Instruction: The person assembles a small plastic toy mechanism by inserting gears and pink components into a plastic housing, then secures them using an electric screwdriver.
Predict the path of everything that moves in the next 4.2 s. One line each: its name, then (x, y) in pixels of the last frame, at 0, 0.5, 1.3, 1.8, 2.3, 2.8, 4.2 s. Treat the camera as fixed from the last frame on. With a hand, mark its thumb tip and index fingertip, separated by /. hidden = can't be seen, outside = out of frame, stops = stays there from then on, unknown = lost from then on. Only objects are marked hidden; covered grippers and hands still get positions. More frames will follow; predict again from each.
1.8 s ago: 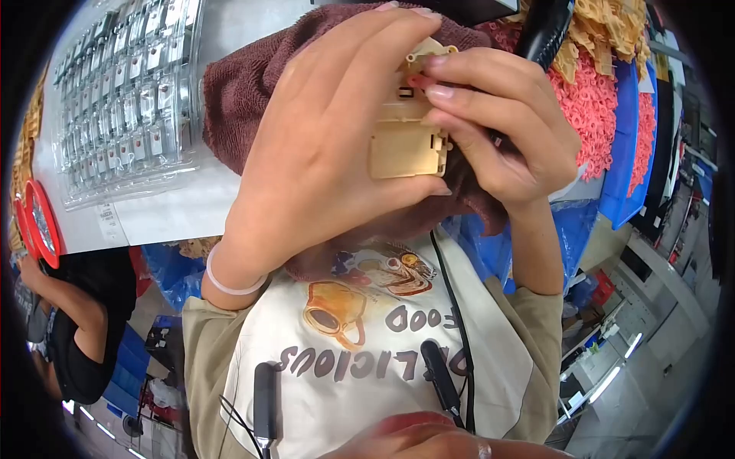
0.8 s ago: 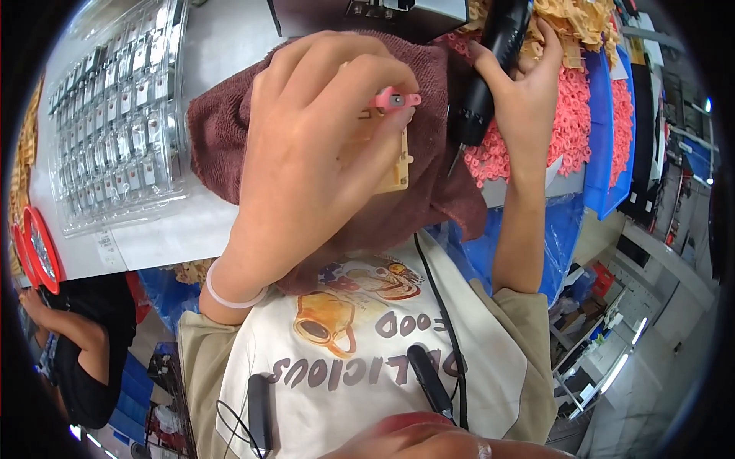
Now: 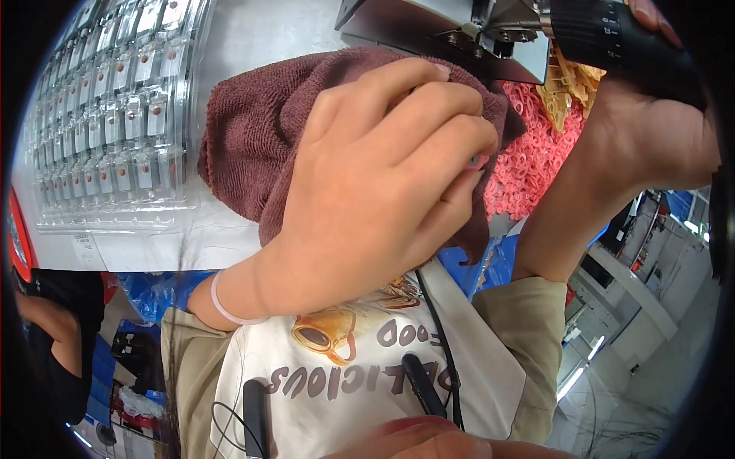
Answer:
small pink plastic retainer: (475, 162) (473, 161) (470, 159) (467, 163) (468, 159) (463, 153) hidden
black electric screwdriver: (626, 44) (624, 36) (632, 139) (622, 204) (602, 213) (600, 206) (647, 63)
left hand: (447, 170)/(475, 146) (444, 173)/(474, 151) (451, 162)/(468, 142) (453, 163)/(473, 151) (444, 158)/(458, 142) (446, 158)/(458, 141) (446, 173)/(474, 151)

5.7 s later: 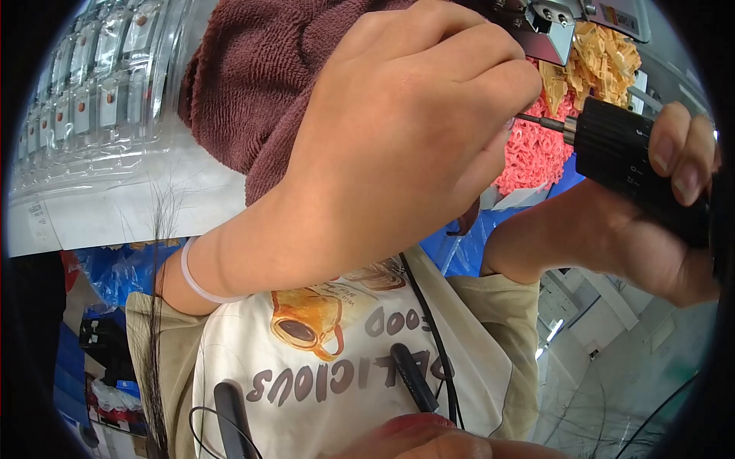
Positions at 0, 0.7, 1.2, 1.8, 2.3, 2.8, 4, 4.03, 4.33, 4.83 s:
black electric screwdriver: (643, 166) (629, 186) (647, 200) (639, 241) (563, 88) (541, 73) stops
tan plastic housing: hidden hidden hidden hidden hidden hidden (428, 175) (429, 178) (426, 148) (406, 139)
small silver motor: hidden hidden hidden hidden hidden hidden (469, 123) (469, 128) (453, 122) (430, 112)
right hand: (700, 254)/(687, 217) (696, 249)/(676, 197) (708, 277)/(697, 235) (670, 242)/(682, 201) (526, 71)/(583, 57) (609, 54)/(615, 43) (453, 180)/(486, 166) (461, 181)/(491, 168) (536, 160)/(549, 155) (548, 105)/(553, 97)

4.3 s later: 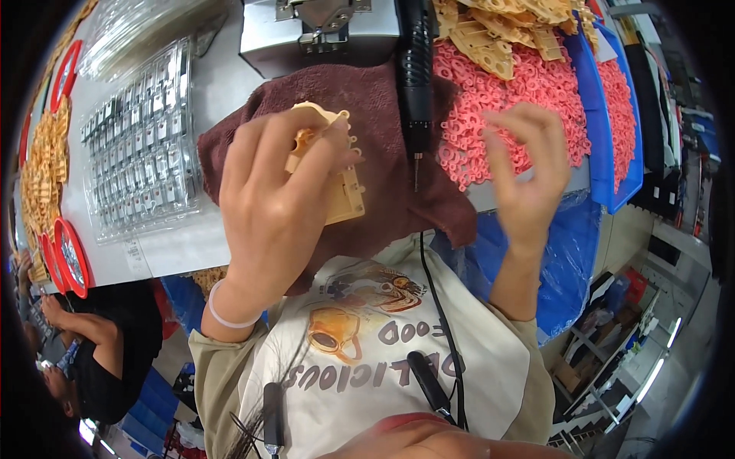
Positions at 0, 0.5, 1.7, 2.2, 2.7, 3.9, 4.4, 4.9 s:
black electric screwdriver: (416, 67) (416, 67) (416, 67) (416, 67) (416, 67) outside outside outside
small pink plastic retainer: hidden hidden (389, 109) (341, 142) (349, 136) (353, 140) (359, 144) (361, 140)
left hand: (343, 163)/(336, 131) (353, 208)/(340, 122) (361, 210)/(336, 92) (355, 204)/(332, 96) (364, 210)/(332, 94) (354, 153)/(345, 128) stops
right hand: (491, 130)/(493, 116) (524, 75)/(525, 64) (413, 102)/(400, 79) (359, 152)/(347, 130) (355, 153)/(354, 124) unknown

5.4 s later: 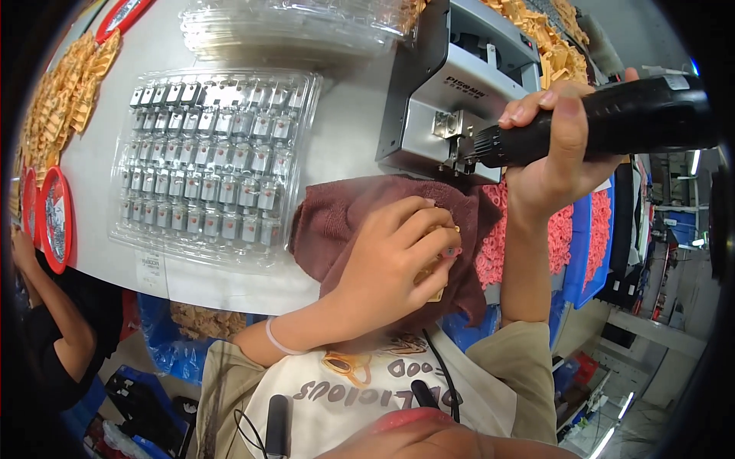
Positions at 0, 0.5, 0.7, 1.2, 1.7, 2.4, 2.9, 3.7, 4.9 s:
black electric screwdriver: (597, 124) (580, 136) (554, 153) (566, 166) (544, 138) (573, 167) (568, 144) (549, 128) (582, 233)
right hand: (561, 89)/(597, 72) (555, 95)/(608, 69) (574, 98)/(618, 73) (631, 179)/(614, 154) (611, 137)/(594, 120) (637, 183)/(623, 164) (622, 151)/(607, 134) (611, 134)/(596, 121) (651, 231)/(634, 210)

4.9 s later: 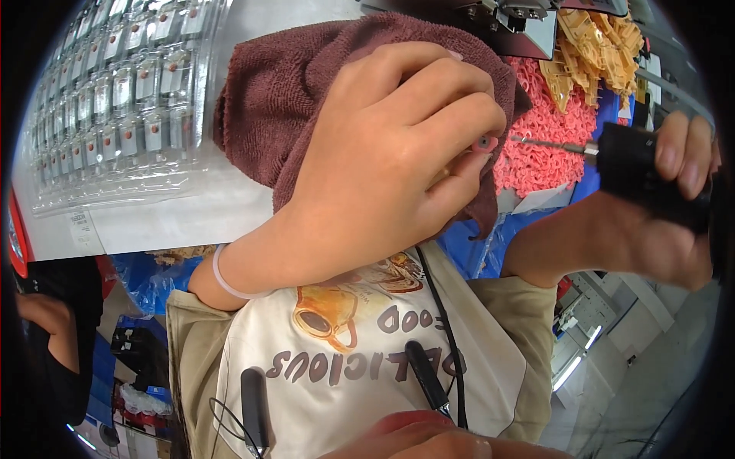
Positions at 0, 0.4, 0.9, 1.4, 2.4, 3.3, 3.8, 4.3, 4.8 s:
black electric screwdriver: (657, 178) (627, 187) (619, 193) (600, 194) (639, 48) (627, 41) (657, 200) (623, 192) (623, 184)

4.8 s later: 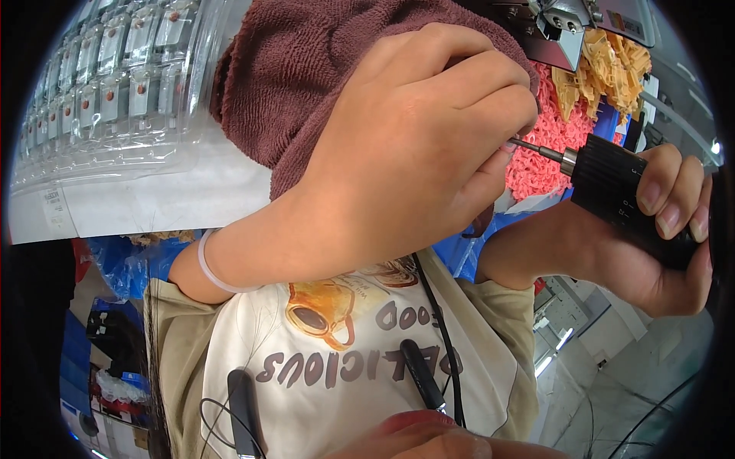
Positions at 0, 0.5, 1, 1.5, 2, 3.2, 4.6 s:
black electric screwdriver: (632, 201) (631, 204) (633, 217) (618, 212) (639, 227) (624, 256) (612, 200)
maroon towel: (293, 75) (293, 75) (293, 75) (293, 75) (293, 75) (412, 149) (375, 150)
left hand: (494, 144)/(519, 127) (494, 144)/(519, 127) (492, 143)/(523, 129) (491, 138)/(518, 125) (493, 147)/(515, 116) (465, 125)/(512, 57) (439, 35)/(409, 17)
right hand: (688, 300)/(689, 251) (686, 299)/(688, 250) (690, 304)/(689, 261) (684, 300)/(675, 256) (697, 306)/(688, 269) (635, 256)/(665, 223) (640, 204)/(655, 167)

